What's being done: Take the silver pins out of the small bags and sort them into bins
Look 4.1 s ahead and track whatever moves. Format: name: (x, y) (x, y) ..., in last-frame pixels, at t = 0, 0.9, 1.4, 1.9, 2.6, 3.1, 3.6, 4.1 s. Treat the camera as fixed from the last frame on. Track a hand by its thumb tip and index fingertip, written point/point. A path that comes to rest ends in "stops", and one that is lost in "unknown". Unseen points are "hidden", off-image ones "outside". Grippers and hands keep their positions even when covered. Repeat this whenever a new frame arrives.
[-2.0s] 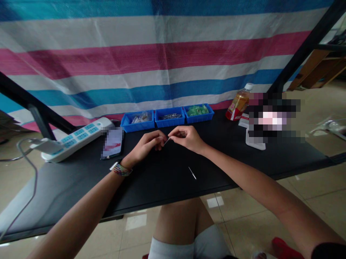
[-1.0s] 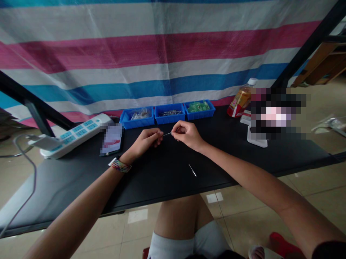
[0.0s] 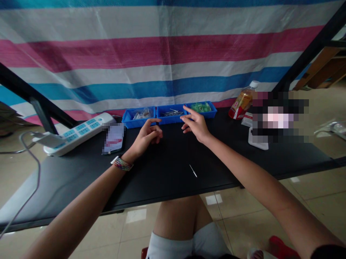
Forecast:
blue plastic bin: (139, 117) (139, 117) (139, 117) (139, 117) (139, 117) (141, 116) (148, 121) (167, 138)
silver pin: (193, 170) (176, 146) (168, 134) (168, 133) (169, 132) hidden hidden hidden
left hand: (163, 131)/(162, 122) (168, 135)/(167, 139) (168, 135)/(166, 140) (166, 132)/(165, 139) (168, 133)/(164, 134) (146, 126)/(146, 118) (149, 124)/(147, 122) (174, 127)/(166, 132)
right hand: (181, 119)/(181, 112) (169, 150)/(172, 147) (167, 135)/(172, 133) (170, 135)/(173, 133) (172, 134)/(175, 133) (182, 126)/(176, 123) (167, 136)/(168, 134) (170, 129)/(166, 125)

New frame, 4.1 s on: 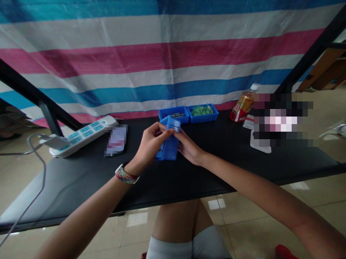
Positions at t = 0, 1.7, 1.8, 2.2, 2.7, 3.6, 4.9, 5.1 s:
blue plastic bin: (168, 140) (175, 119) (166, 123) (158, 124) (137, 116) (145, 118) stops
blue plastic bin: (174, 114) (174, 114) (174, 114) (174, 114) (174, 114) (176, 119) (180, 131) (200, 132)
heap of silver pins: (177, 115) (177, 115) (177, 115) (177, 115) (177, 115) (175, 118) (182, 133) (199, 137)
left hand: (175, 129)/(167, 134) (169, 131)/(170, 133) (158, 132)/(158, 127) (147, 132)/(146, 126) (122, 117)/(124, 115) (134, 118)/(134, 113) (181, 129)/(182, 121) (193, 126)/(195, 118)
right hand: (171, 131)/(167, 127) (182, 113)/(171, 113) (178, 120)/(175, 106) (169, 131)/(175, 120) (182, 126)/(175, 115) (182, 124)/(180, 122) (200, 122)/(197, 110) (202, 128)/(199, 117)

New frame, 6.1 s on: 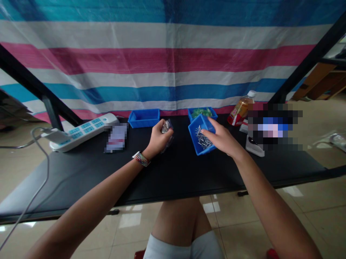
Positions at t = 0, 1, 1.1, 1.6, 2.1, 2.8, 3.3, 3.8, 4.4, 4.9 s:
blue plastic bin: (202, 135) (188, 128) (191, 130) (205, 121) (183, 111) (175, 118) stops
bunch of small clear bags: (167, 131) (176, 128) (182, 135) (185, 142) (180, 142) stops
heap of silver pins: (203, 139) (166, 150) stops
left hand: (173, 130)/(168, 131) (182, 124)/(178, 129) (189, 133)/(185, 133) (189, 146)/(191, 133) (195, 183)/(207, 167) (196, 184)/(205, 164) (196, 183)/(204, 164) stops
right hand: (201, 130)/(206, 117) (187, 129)/(189, 112) (192, 130)/(193, 113) (208, 129)/(208, 108) (184, 104)/(184, 104) (175, 112)/(172, 111) (159, 117)/(158, 111) (155, 122)/(153, 124) (154, 126)/(157, 114) (155, 126)/(157, 118)

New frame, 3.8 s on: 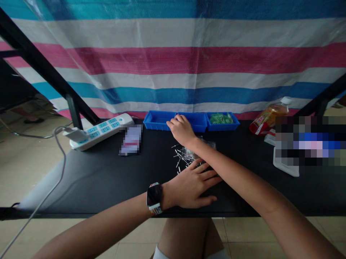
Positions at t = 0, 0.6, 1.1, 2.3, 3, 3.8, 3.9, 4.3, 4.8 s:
blue plastic bin: (222, 122) (222, 122) (222, 122) (220, 121) (223, 131) (236, 145) (236, 144) (234, 145) (224, 142)
bunch of small clear bags: (196, 150) (196, 150) (196, 150) (196, 150) (207, 151) (208, 152) (208, 151) (204, 151) (197, 154)
bunch of small green bags: (221, 119) (221, 119) (221, 119) (220, 118) (226, 129) (241, 144) (241, 145) (241, 147) (228, 150)
left hand: (218, 201)/(224, 180) (218, 200)/(223, 180) (218, 201)/(224, 180) (216, 196)/(221, 170) (208, 180)/(214, 152) (199, 159)/(204, 151) (199, 155)/(202, 149) (196, 142)/(191, 145) (197, 192)/(208, 161)
right hand: (172, 125)/(168, 127) (170, 130)/(174, 116) (170, 130)/(172, 121) (233, 116)/(224, 111) (237, 131)/(236, 129) (249, 146)/(252, 144) (250, 146)/(249, 142) (251, 146)/(243, 136) (234, 144)/(231, 131)

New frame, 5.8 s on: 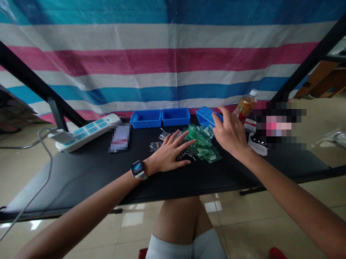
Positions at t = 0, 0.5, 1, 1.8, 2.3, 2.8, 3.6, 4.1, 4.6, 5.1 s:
blue plastic bin: (209, 117) (213, 105) (203, 116) stops
bunch of small clear bags: (168, 140) (168, 140) (168, 140) (173, 149) (175, 147) (173, 146) (165, 145) (160, 131) (159, 127) (173, 131)
bunch of small green bags: (203, 143) (203, 143) (203, 143) (190, 138) (184, 136) (181, 134) (182, 134) (180, 136) (174, 136) (173, 142)
heap of silver pins: (185, 155) (185, 155) (185, 155) (182, 153) (181, 149) (168, 154) stops
left hand: (191, 163)/(196, 140) (199, 155)/(203, 135) (198, 153)/(202, 138) (180, 160)/(181, 138) (174, 149)/(178, 142) (173, 147)/(176, 143) (170, 147)/(170, 143) (168, 132)/(163, 134) (168, 125)/(162, 132) (177, 132)/(174, 131)
right hand: (218, 126)/(211, 113) (223, 103)/(218, 97) (212, 111)/(212, 109) (190, 154)/(186, 133) (188, 147)/(181, 139) (185, 145)/(179, 138) (183, 147)/(179, 137) (177, 150)/(174, 138) (169, 156)/(168, 141) (175, 165)/(171, 152)

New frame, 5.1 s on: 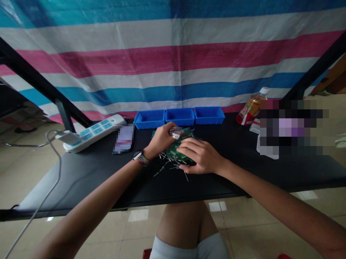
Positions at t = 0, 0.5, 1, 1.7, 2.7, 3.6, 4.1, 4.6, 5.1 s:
bunch of small clear bags: (177, 133) (172, 139) (167, 145) (169, 141) (170, 145) (170, 148) (171, 148) (171, 153) (162, 161)
bunch of small green bags: (177, 147) (186, 142) (181, 144) (180, 137) (186, 144) (186, 144) (186, 145) (188, 149) (188, 148)
left hand: (181, 133)/(178, 132) (176, 146)/(181, 133) (168, 157)/(171, 134) (177, 145)/(169, 128) (179, 148)/(175, 130) (178, 156)/(175, 133) (180, 153)/(179, 133) (178, 155)/(179, 136) (165, 123)/(167, 113)
right hand: (179, 169)/(174, 154) (184, 184)/(172, 158) (181, 165)/(172, 139) (175, 133)/(177, 131) (184, 134)/(184, 131) (191, 140)/(190, 127) (190, 143)/(186, 132) (194, 141)/(190, 130) (198, 121)/(195, 115)

